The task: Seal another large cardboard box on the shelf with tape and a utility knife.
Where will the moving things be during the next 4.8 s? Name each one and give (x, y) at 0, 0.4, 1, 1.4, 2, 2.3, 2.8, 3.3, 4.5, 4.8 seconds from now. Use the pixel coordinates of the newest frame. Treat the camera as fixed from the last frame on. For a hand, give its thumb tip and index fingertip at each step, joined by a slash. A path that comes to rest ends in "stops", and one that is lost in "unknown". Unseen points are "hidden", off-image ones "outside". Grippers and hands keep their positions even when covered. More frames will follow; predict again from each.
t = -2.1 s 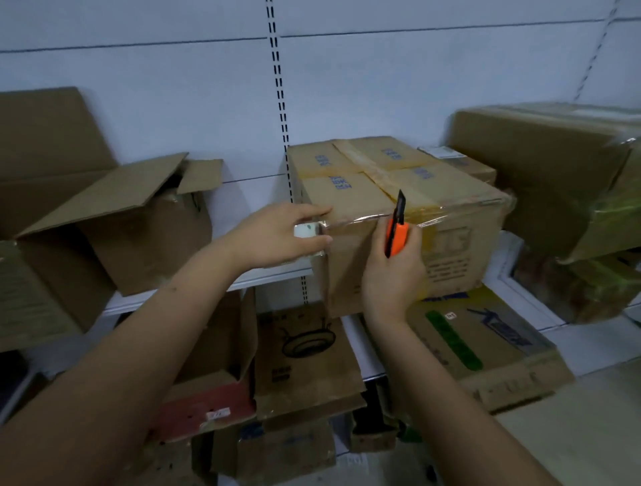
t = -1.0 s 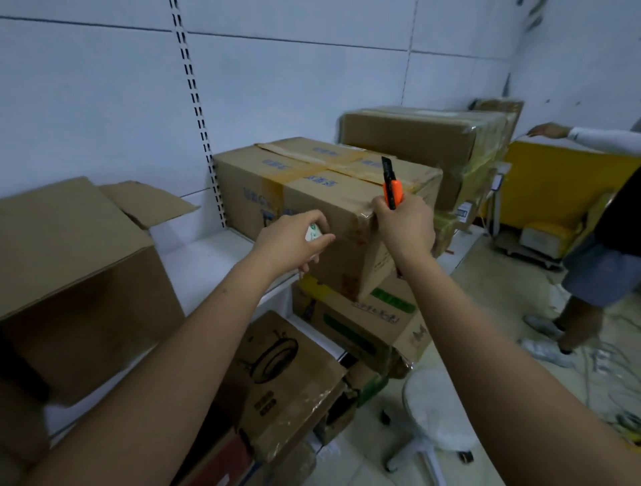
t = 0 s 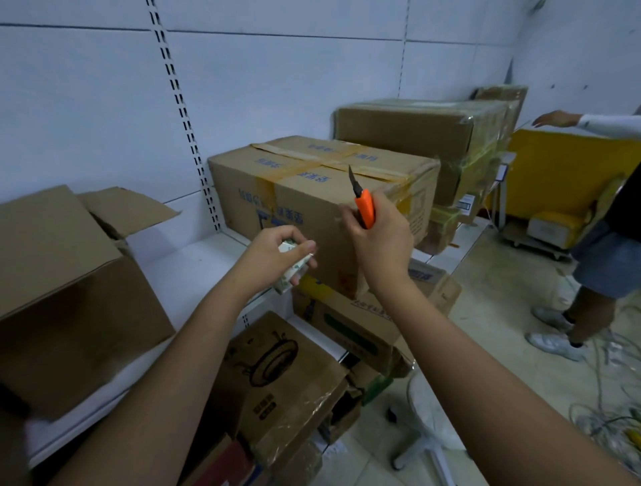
orange and black utility knife: (364, 203) (366, 209) (460, 166) (462, 169) (389, 227) (386, 226) (364, 163) (426, 154) (380, 158) (381, 164)
roll of clear tape: (291, 266) (310, 253) (349, 233) (368, 249) (285, 278) (299, 297) (298, 284) (324, 251) (379, 262) (385, 254)
cardboard box with yellow tape and blue print: (322, 205) (322, 205) (347, 209) (354, 211) (295, 238) (294, 236) (286, 240) (351, 219) (326, 222) (331, 218)
left hand: (315, 243)/(306, 253) (323, 221)/(317, 238) (353, 201)/(354, 220) (361, 219)/(361, 230) (288, 250)/(267, 253) (332, 229)/(291, 244) (320, 238)/(279, 247) (340, 220)/(311, 218) (390, 191)/(346, 225) (400, 185)/(359, 212)
right hand: (342, 204)/(359, 214) (333, 224)/(357, 217) (451, 158)/(444, 164) (450, 162)/(444, 167) (384, 236)/(348, 214) (369, 222)/(343, 203) (353, 151)/(345, 153) (410, 144)/(418, 153) (368, 154)/(368, 141) (369, 164)/(365, 153)

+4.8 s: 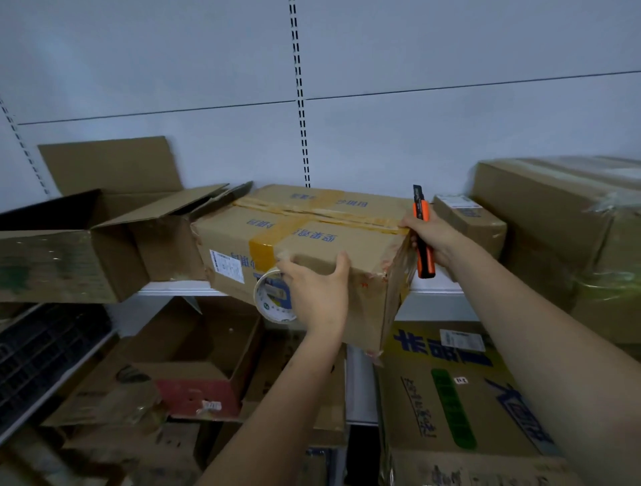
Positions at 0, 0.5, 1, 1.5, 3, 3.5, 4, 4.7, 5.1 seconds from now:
orange and black utility knife: (423, 230) (380, 282) (269, 249) (228, 246) (413, 280) (361, 248) (278, 254) (263, 252) (258, 254)
roll of clear tape: (277, 296) (277, 250) (184, 274) (168, 274) (179, 259) (206, 271) (218, 268) (221, 264) (218, 269)
cardboard box with yellow tape and blue print: (309, 256) (360, 270) (299, 267) (269, 257) (269, 257) (285, 255) (296, 253) (298, 246) (279, 242)
left hand: (342, 247)/(291, 254) (313, 252)/(290, 230) (190, 246)/(199, 250) (192, 240)/(200, 246) (196, 255)/(212, 224) (223, 255)/(242, 239) (229, 263)/(238, 227) (232, 261)/(246, 232) (226, 269)/(235, 268)
right hand: (398, 225)/(406, 213) (348, 287)/(359, 265) (248, 257)/(271, 252) (177, 232)/(196, 235) (374, 250)/(407, 264) (347, 240)/(354, 269) (252, 251)/(277, 248) (229, 249)/(269, 231) (232, 247)/(270, 236)

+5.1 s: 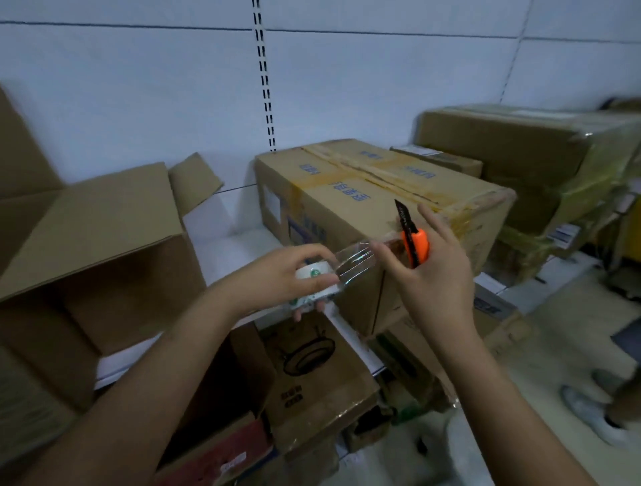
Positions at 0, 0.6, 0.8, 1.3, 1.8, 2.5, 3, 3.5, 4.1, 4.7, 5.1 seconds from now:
orange and black utility knife: (412, 238) (349, 271) (371, 345) (433, 240) (568, 208) (526, 193) (560, 241) (476, 266) (443, 197) (496, 213) (528, 219)
roll of clear tape: (316, 282) (306, 276) (273, 273) (316, 281) (341, 241) (393, 259) (305, 285) (264, 259) (349, 247) (279, 306) (247, 233)
cardboard box with yellow tape and blue print: (381, 220) (362, 220) (362, 220) (362, 220) (404, 220) (420, 223) (394, 241) (369, 224) (355, 225) (359, 226) (351, 171)
left hand: (338, 277)/(341, 271) (330, 267)/(326, 280) (296, 260)/(293, 272) (337, 255)/(337, 268) (353, 207)/(338, 215) (422, 230)/(396, 234) (332, 255)/(301, 258) (296, 237)/(269, 231) (392, 241)/(343, 214) (295, 290)/(265, 280) (278, 239)/(236, 204)
right hand: (370, 240)/(396, 213) (340, 280)/(349, 286) (364, 348)/(374, 357) (396, 237)/(411, 241) (555, 194)/(537, 217) (513, 190)/(508, 181) (540, 245)/(534, 254) (448, 271)/(436, 234) (429, 202)/(419, 173) (480, 199)/(513, 196) (527, 164)/(502, 184)

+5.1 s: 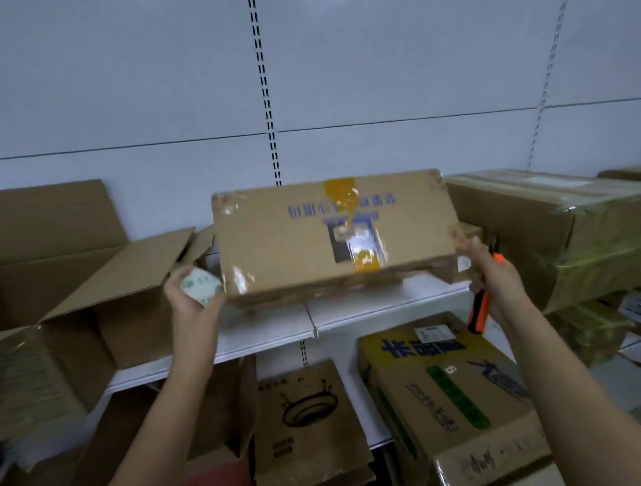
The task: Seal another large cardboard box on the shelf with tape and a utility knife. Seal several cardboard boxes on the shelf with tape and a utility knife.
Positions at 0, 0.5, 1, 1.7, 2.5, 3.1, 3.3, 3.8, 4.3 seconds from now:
orange and black utility knife: (485, 291) (472, 244) (480, 244) (459, 275) (430, 230) (352, 229) (249, 262) (88, 274) (207, 284)
roll of clear tape: (200, 287) (181, 238) (193, 254) (260, 270) (300, 226) (208, 274) (77, 356) (16, 346) (37, 306)
cardboard box with yellow tape and blue print: (335, 235) (343, 271) (349, 257) (355, 285) (374, 260) (327, 252) stops
small cardboard box with green print: (145, 316) (145, 316) (145, 316) (145, 316) (145, 316) (145, 316) (145, 316) (145, 316) (173, 306)
left hand: (226, 293)/(194, 266) (223, 246)/(179, 212) (246, 245)/(192, 222) (292, 284)/(268, 243) (320, 239)/(312, 208) (223, 281)/(208, 242) (105, 358)/(77, 321) (57, 340)/(28, 302) (60, 301)/(41, 272)
right hand: (474, 238)/(463, 254) (439, 216)/(465, 185) (451, 224)/(464, 262) (426, 255)/(435, 265) (423, 226)/(425, 232) (335, 218)/(335, 236) (227, 255)/(233, 265) (69, 241)/(65, 240) (164, 291)/(185, 276)

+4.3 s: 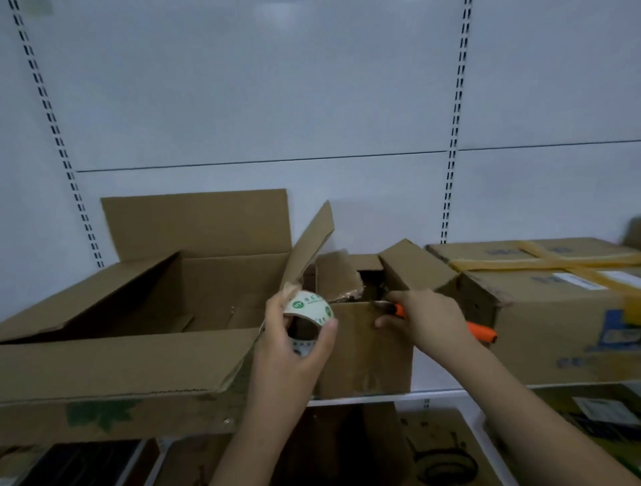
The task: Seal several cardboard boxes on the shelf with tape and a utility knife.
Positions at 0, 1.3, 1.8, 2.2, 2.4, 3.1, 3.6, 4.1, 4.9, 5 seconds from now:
orange and black utility knife: (431, 319) (513, 325) (518, 260) (520, 269) stops
roll of clear tape: (306, 321) (407, 279) (401, 264) (395, 254) (393, 245) (339, 273) (352, 276) (387, 270) (372, 259) (373, 264)
small cardboard box with green print: (366, 331) (454, 353) (445, 346) (451, 338) (430, 336) (415, 341) (393, 332) stops
left hand: (335, 321)/(302, 283) (452, 300)/(456, 262) (431, 281)/(435, 265) (436, 266)/(423, 247) (400, 247)/(410, 227) (348, 267)/(352, 251) (360, 253)/(366, 249) (400, 243)/(407, 250) (360, 250)/(366, 233) (360, 258)/(361, 251)
right hand: (372, 315)/(384, 300) (474, 327)/(463, 299) (464, 261)/(483, 263) (455, 303)/(446, 269) (419, 357)/(436, 296) (437, 355)/(450, 307) (464, 294)/(430, 278) (404, 240)/(410, 245) (467, 244)/(475, 248) (465, 254)/(469, 258)

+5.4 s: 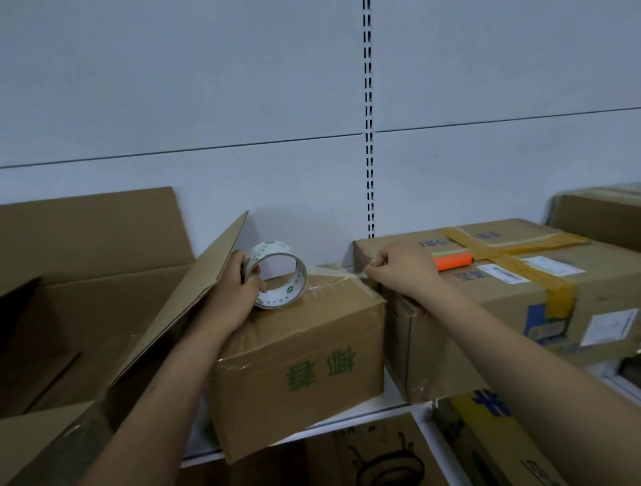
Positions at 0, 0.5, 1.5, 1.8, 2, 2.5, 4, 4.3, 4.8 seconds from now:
orange and black utility knife: (446, 263) (446, 263) (446, 263) (446, 263) (446, 263) (446, 263) (333, 293) (355, 244) (371, 252)
roll of clear tape: (274, 275) (273, 276) (264, 276) (269, 268) (291, 257) (279, 268) (286, 275) (282, 261) (311, 247)
small cardboard box with green print: (297, 361) (297, 361) (288, 361) (290, 356) (310, 344) (298, 352) (307, 351) stops
left hand: (256, 270)/(257, 278) (254, 272)/(259, 274) (255, 266)/(259, 236) (271, 266)/(268, 264) (291, 261)/(281, 256) (275, 277)/(271, 239) (273, 266)/(280, 245) (258, 253)/(269, 226) (285, 236)/(302, 231)
right hand: (372, 266)/(380, 275) (364, 276)/(364, 265) (318, 288)/(317, 273) (333, 282)/(327, 269) (346, 272)/(344, 273) (342, 278)/(330, 266) (342, 282)/(341, 294) (376, 239)/(371, 246) (351, 226)/(346, 239)

